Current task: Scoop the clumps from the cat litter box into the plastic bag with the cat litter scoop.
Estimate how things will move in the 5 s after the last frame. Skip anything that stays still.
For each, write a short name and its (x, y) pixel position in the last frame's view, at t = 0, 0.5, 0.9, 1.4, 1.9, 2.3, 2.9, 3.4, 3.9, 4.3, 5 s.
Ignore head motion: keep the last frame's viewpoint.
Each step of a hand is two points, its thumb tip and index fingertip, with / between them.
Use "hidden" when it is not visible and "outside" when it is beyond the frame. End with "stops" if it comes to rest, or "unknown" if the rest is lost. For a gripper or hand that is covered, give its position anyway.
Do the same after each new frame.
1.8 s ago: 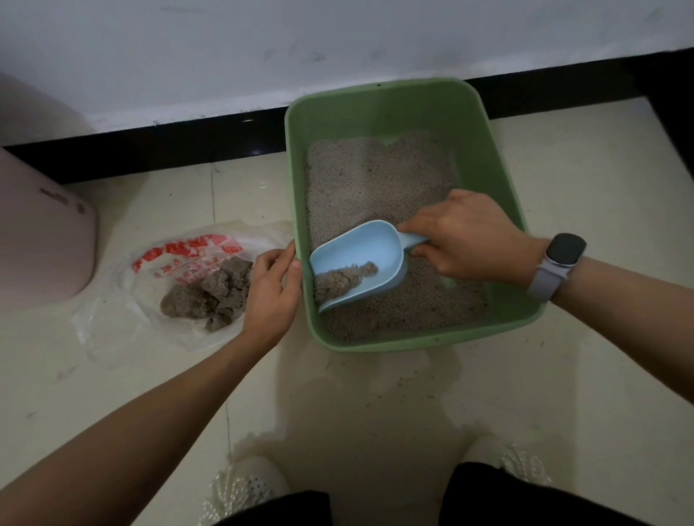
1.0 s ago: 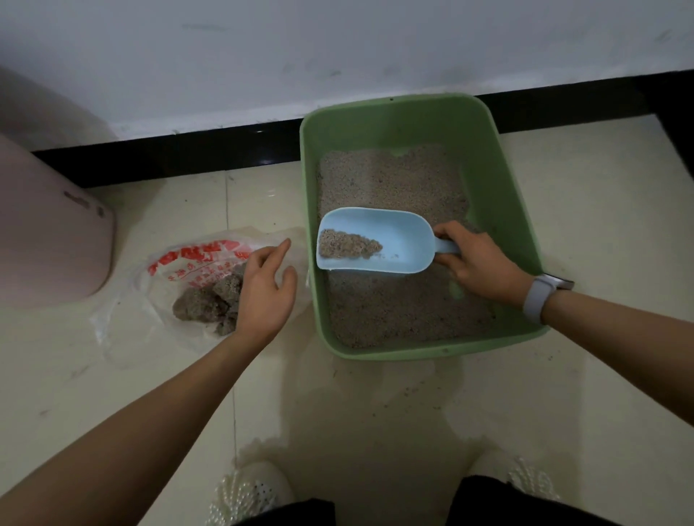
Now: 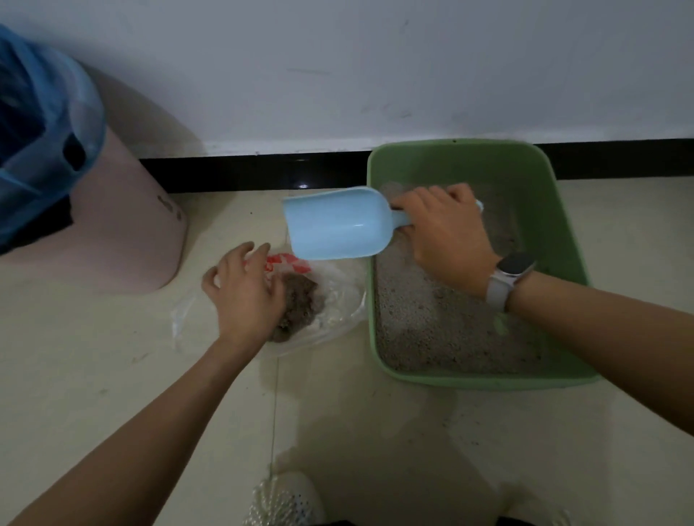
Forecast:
light blue litter scoop: (347, 222) (488, 281) (505, 284) (494, 272) (468, 294) (445, 311) (431, 312) (442, 318) (444, 323) (440, 333) (436, 311)
left hand: (272, 273)/(263, 248) (382, 303)/(369, 258) (377, 298)/(368, 255) (376, 298)/(368, 256) (379, 299)/(368, 256) (379, 299)/(369, 256) (370, 290)/(369, 257) (368, 290)/(367, 257) (372, 296)/(367, 257) (372, 296)/(367, 257) (368, 292)/(367, 256)
right hand: (408, 228)/(397, 211) (561, 295)/(545, 275) (584, 288)/(565, 271) (565, 276)/(552, 261) (529, 296)/(520, 282) (499, 310)/(491, 297) (469, 282)/(456, 275) (496, 309)/(489, 300) (498, 311)/(488, 304) (492, 318)/(482, 313) (483, 307)/(475, 291)

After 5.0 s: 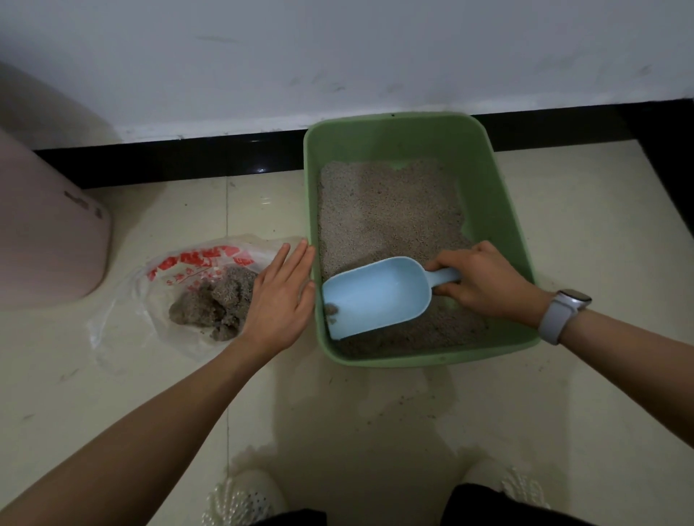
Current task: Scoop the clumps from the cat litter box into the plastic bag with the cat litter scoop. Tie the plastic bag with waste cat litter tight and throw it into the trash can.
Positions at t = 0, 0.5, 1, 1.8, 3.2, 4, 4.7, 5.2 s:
light blue litter scoop: (385, 293) (351, 240) (263, 252) (660, 273) hidden hidden hidden hidden
clear plastic bag with red print: (198, 296) (198, 296) (198, 296) (198, 296) (198, 296) (117, 263) (137, 217) (185, 234)
left hand: (311, 280)/(310, 242) (231, 267)/(223, 244) (179, 286)/(171, 261) (498, 352)/(502, 316) (182, 293)/(169, 270) (130, 184)/(124, 177) (114, 94)/(124, 110) (148, 151)/(145, 90)
right hand: (429, 284)/(422, 268) (400, 252)/(395, 233) (323, 231)/(309, 232) (656, 325)/(651, 320) (278, 271)/(265, 242) (209, 127)/(205, 123) (278, 76)/(285, 112) (301, 127)/(286, 104)

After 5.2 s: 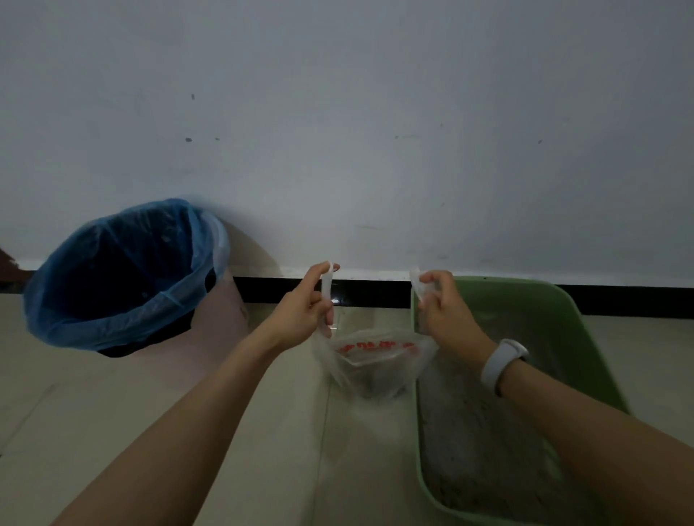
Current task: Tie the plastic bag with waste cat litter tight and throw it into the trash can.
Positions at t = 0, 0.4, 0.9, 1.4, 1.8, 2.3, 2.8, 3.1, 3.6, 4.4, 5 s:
clear plastic bag with red print: (374, 363) (363, 391) (370, 389) (368, 381) (371, 381) (369, 384) (369, 390) (376, 393) (363, 387) (371, 395) (387, 396)
left hand: (328, 297)/(338, 265) (338, 311)/(316, 308) (364, 337)/(377, 349) (345, 327)/(355, 333) (337, 318)/(353, 322) (348, 329)/(359, 336) (365, 346)/(380, 348) (372, 359)/(372, 334) (323, 333)/(330, 337) (356, 364)/(318, 345) (385, 359)/(381, 343)
right hand: (426, 291)/(417, 276) (391, 315)/(417, 281) (410, 326)/(398, 326) (397, 315)/(389, 311) (405, 315)/(399, 317) (398, 320)/(386, 324) (398, 332)/(404, 340) (386, 355)/(390, 363) (403, 337)/(401, 344) (426, 329)/(452, 306) (415, 316)/(410, 325)

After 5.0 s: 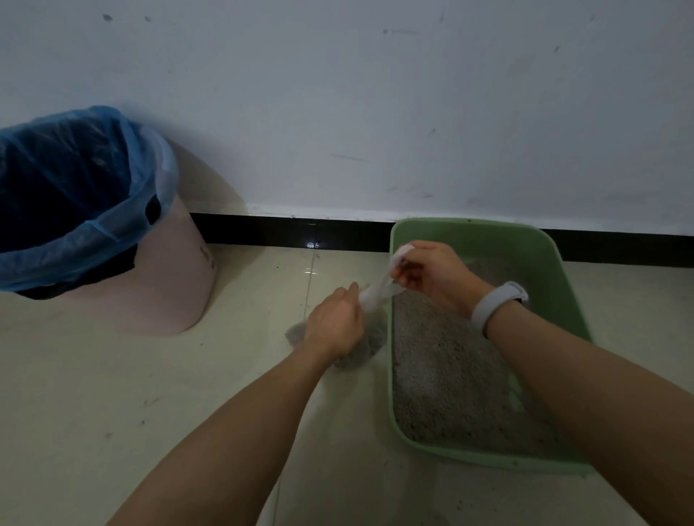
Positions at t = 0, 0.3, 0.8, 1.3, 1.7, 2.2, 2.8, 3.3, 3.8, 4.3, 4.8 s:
clear plastic bag with red print: (362, 341) (357, 343) (341, 330) (342, 330) (339, 331) (341, 336) (339, 335) (330, 337) (323, 336) (339, 343) (241, 259)
left hand: (362, 303)/(357, 286) (360, 290)/(355, 311) (342, 297)/(346, 291) (318, 303)/(327, 297) (322, 302)/(332, 295) (327, 301)/(324, 293) (326, 307)/(328, 296) (305, 315)/(307, 317) (286, 313)/(290, 315) (329, 333)/(337, 317) (227, 189)/(230, 197)
right hand: (396, 258)/(391, 266) (383, 267)/(377, 244) (374, 324)/(371, 336) (369, 281)/(361, 304) (342, 288)/(339, 293) (368, 296)/(363, 302) (377, 282)/(371, 288) (386, 301)/(383, 303) (387, 304)/(383, 310) (377, 322)/(371, 288) (281, 230)/(279, 189)

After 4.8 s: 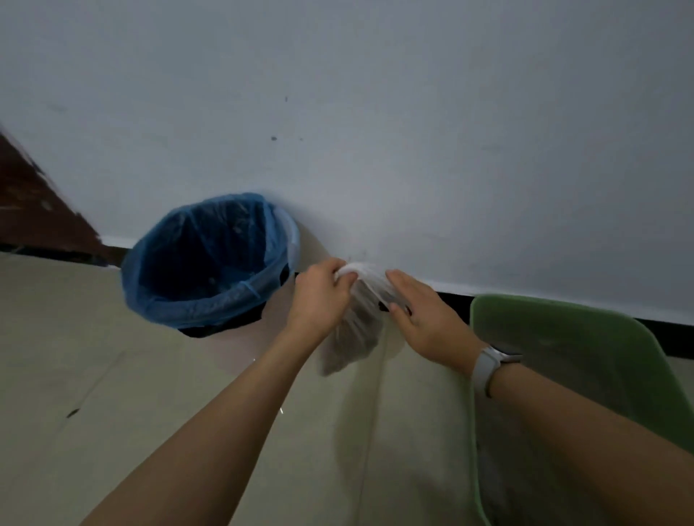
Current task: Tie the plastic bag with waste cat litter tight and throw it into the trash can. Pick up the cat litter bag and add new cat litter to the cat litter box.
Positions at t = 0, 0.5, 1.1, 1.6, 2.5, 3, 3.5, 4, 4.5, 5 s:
clear plastic bag with red print: (352, 323) (209, 229) (146, 177) (36, 86) hidden hidden hidden hidden hidden hidden
left hand: (350, 267)/(350, 272) (187, 152)/(190, 158) (233, 265)/(226, 251) outside unknown
right hand: (387, 302)/(386, 267) (276, 223)/(272, 188) (259, 271)/(255, 250) (81, 43)/(132, 100) unknown

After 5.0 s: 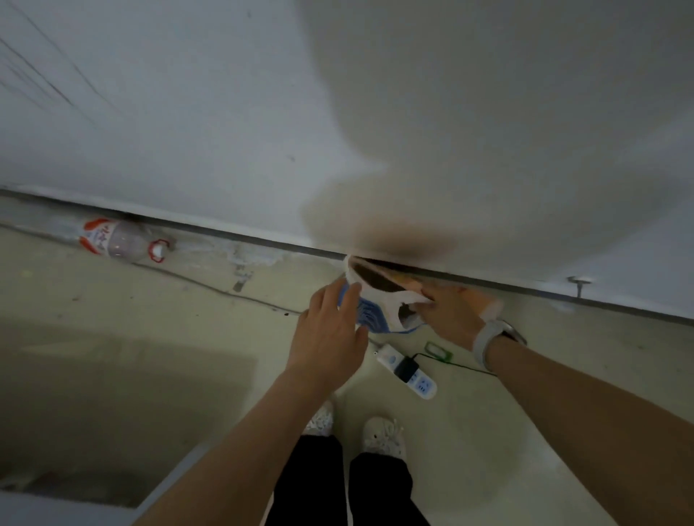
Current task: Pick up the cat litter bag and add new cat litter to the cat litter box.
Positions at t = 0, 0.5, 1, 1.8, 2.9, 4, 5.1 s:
blue and orange cat litter bag: (388, 296) (413, 359) outside outside hidden outside outside
left hand: (367, 317)/(359, 271) (419, 377)/(420, 343) unknown
right hand: (412, 301)/(412, 299) (454, 384)/(445, 369) unknown

